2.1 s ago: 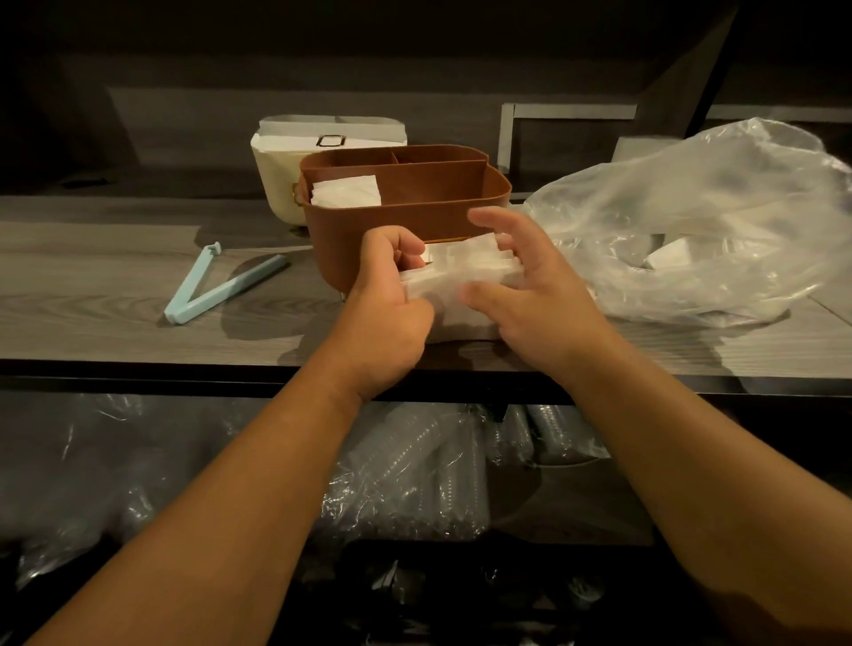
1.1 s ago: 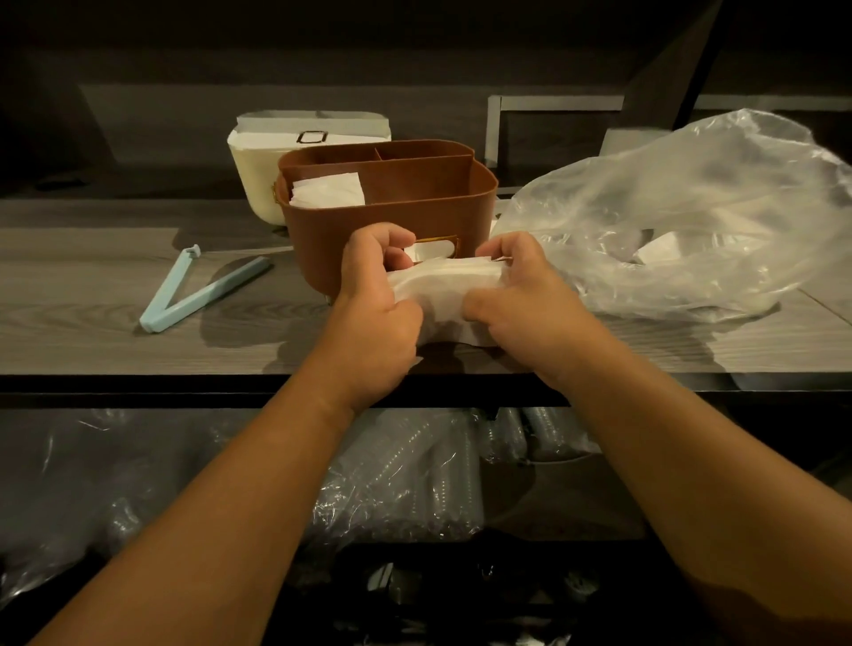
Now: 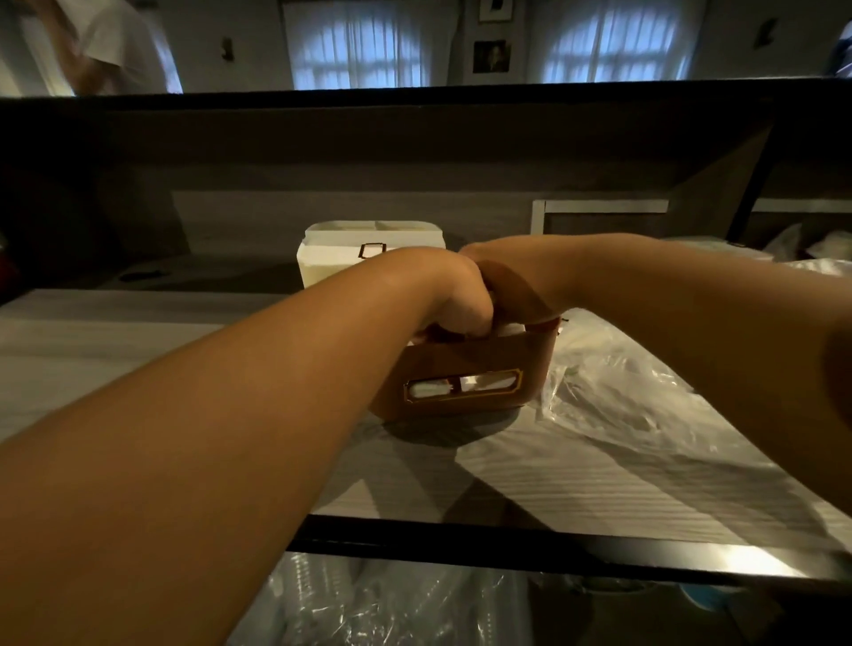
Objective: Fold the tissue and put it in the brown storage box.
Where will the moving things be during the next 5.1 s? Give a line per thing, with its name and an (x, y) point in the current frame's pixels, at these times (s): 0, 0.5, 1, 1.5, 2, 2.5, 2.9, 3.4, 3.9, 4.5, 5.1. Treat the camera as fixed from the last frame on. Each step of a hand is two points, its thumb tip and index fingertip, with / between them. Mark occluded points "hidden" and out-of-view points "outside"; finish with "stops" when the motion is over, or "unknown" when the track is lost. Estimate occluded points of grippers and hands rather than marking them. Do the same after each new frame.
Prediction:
white tissue stack: hidden hidden hidden hidden (731, 392) (733, 365) (726, 324) (524, 398) (502, 420) (512, 427) (513, 428)
clear plastic bag: (646, 380) (646, 380) (646, 380) (743, 340) (734, 353) (755, 356) (806, 418) stops

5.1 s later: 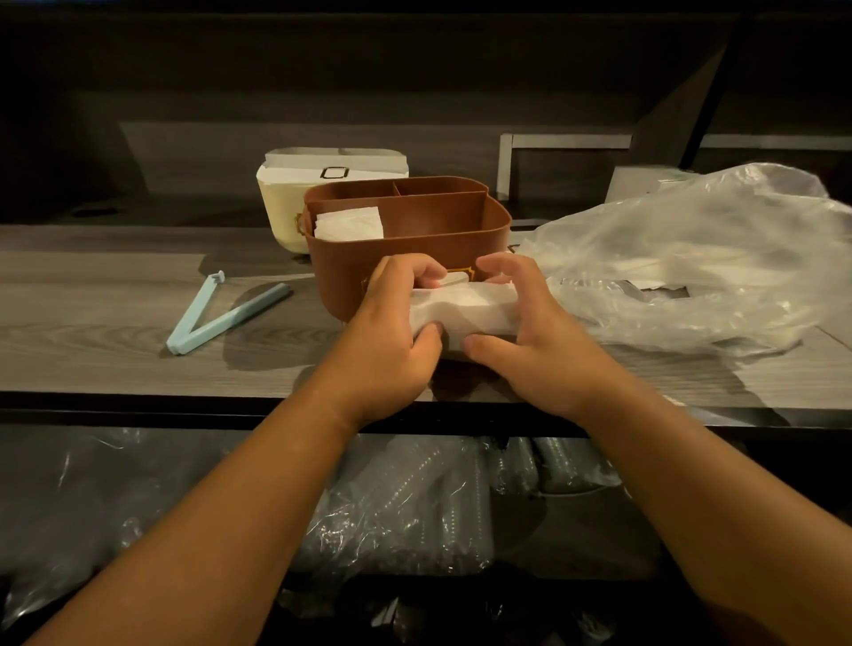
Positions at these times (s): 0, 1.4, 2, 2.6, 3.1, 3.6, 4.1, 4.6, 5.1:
white tissue stack: (462, 314) (464, 324) (455, 206) (428, 246) (438, 241) (448, 236) stops
clear plastic bag: (690, 264) (690, 264) (690, 264) (690, 264) (690, 264) (690, 264) (690, 264) (702, 247) (689, 255)
left hand: (445, 326)/(447, 269) (446, 335)/(440, 280) (443, 213)/(435, 213) (439, 234)/(436, 231) unknown
right hand: (461, 338)/(477, 255) (467, 337)/(488, 280) (444, 199)/(441, 152) (447, 243)/(411, 180) unknown

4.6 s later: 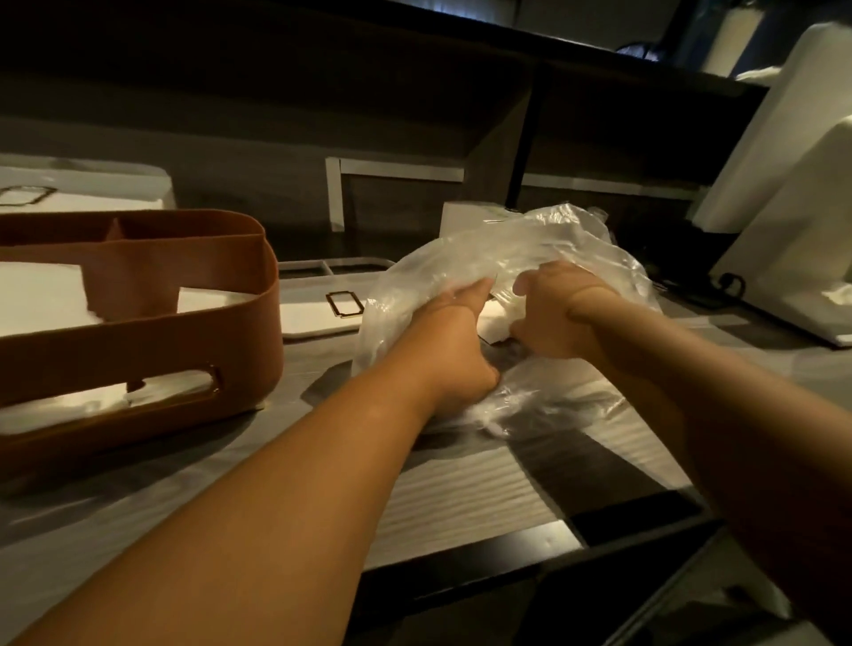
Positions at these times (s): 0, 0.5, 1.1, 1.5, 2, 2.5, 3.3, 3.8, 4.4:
white tissue stack: (494, 321) (499, 317) (486, 318) (518, 298) (198, 415) (128, 459) (77, 492) (82, 499) (77, 514)
clear plastic bag: (513, 313) (504, 317) (499, 311) (509, 315) (485, 359) stops
left hand: (500, 368)/(488, 266) (493, 375)/(484, 266) (476, 323)/(450, 250) (496, 298)/(495, 255) (157, 323)/(244, 363) (91, 428)/(80, 369) (101, 476)/(83, 396) (183, 521)/(115, 409) (74, 470)/(78, 421)
right hand: (516, 325)/(519, 292) (523, 320)/(529, 304) (481, 274)/(476, 284) (486, 253)/(478, 259) (264, 343)/(256, 354) (216, 363)/(207, 324) (159, 433)/(184, 338) (168, 437)/(167, 368) (183, 450)/(164, 367)

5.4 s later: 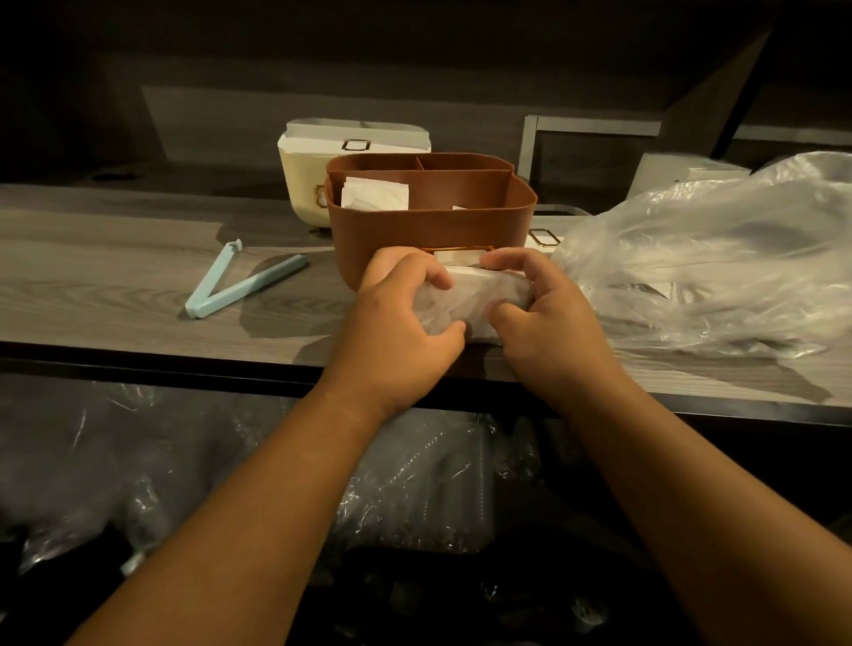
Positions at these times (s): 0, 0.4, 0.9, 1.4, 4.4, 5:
white tissue stack: (473, 301) (473, 301) (472, 301) (467, 302) (482, 204) (482, 204)
clear plastic bag: (712, 260) (712, 260) (712, 260) (712, 260) (712, 260) (745, 225)
left hand: (465, 321)/(453, 281) (458, 319)/(450, 308) (438, 300)/(434, 301) (425, 285)/(423, 253) (465, 196)/(459, 201) (682, 287)/(698, 252)
right hand: (491, 297)/(485, 247) (488, 294)/(489, 243) (488, 294)/(488, 243) (492, 294)/(489, 243) (495, 157)/(471, 156) (727, 259)/(688, 229)

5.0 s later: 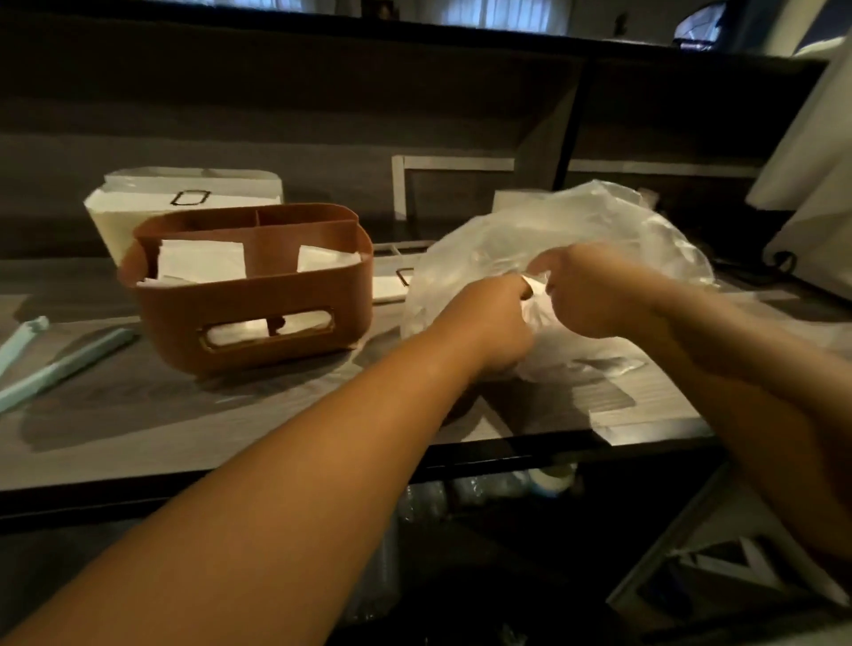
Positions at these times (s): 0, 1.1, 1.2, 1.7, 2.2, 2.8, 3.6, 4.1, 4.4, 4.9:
white tissue stack: hidden (495, 283) (493, 260) (432, 273) (271, 361) (268, 380) (259, 386) (242, 392) (245, 383) (243, 381)
clear plastic bag: (552, 273) (515, 281) (515, 278) (437, 332) stops
left hand: (523, 327)/(535, 290) (504, 305)/(475, 249) (505, 287)/(464, 242) (408, 268)/(409, 265) (256, 378)/(229, 316) (217, 392)/(199, 332) (216, 399)/(192, 328) (205, 390)/(177, 330) (206, 380)/(172, 332) (212, 390)/(180, 339)
right hand: (560, 294)/(528, 266) (493, 268)/(500, 269) (495, 266)/(489, 258) (445, 264)/(426, 259) (272, 356)/(272, 317) (310, 371)/(291, 303) (291, 294)/(267, 335) (241, 326)/(253, 323) (268, 389)/(267, 313) (254, 388)/(259, 323)

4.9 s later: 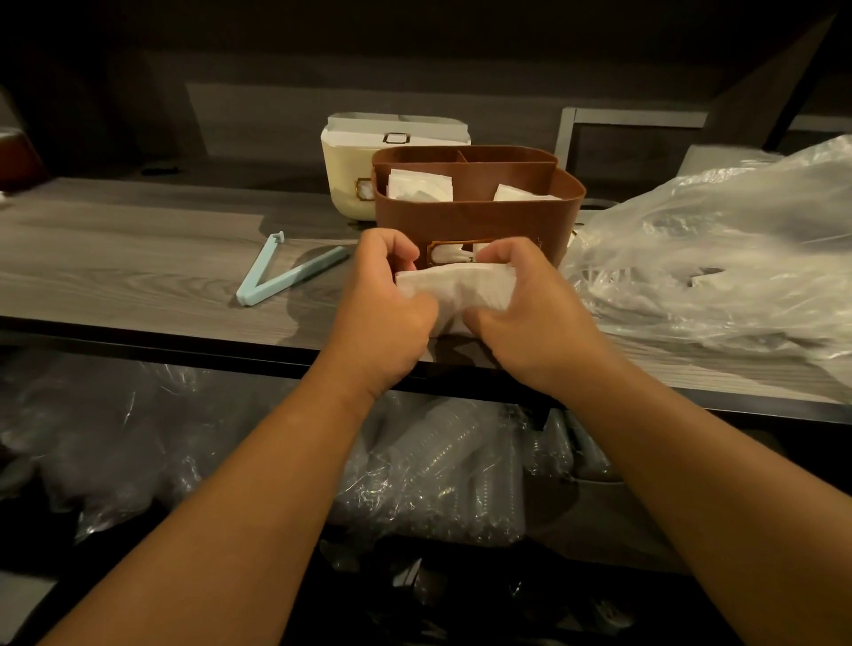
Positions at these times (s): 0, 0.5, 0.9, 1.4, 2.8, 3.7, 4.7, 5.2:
white tissue stack: (457, 293) (465, 292) (466, 283) (524, 170) (531, 186) stops
white tissue stack: hidden hidden hidden hidden hidden (721, 293) (530, 256) (492, 301)
clear plastic bag: (726, 250) (726, 250) (726, 250) (726, 250) (803, 219) (742, 236) (822, 241) (822, 241)
left hand: (433, 297)/(421, 246) (444, 291)/(439, 242) (438, 267)/(435, 227) (512, 173)/(505, 169) (729, 256)/(756, 249) (695, 316)/(690, 244) (495, 242)/(491, 182) (462, 284)/(472, 223)
right hand: (463, 302)/(479, 243) (470, 303)/(490, 244) (495, 268)/(501, 223) (517, 146)/(497, 109) (761, 257)/(723, 274) (729, 291)/(710, 284) (558, 258)/(559, 228) (508, 280)/(517, 225)

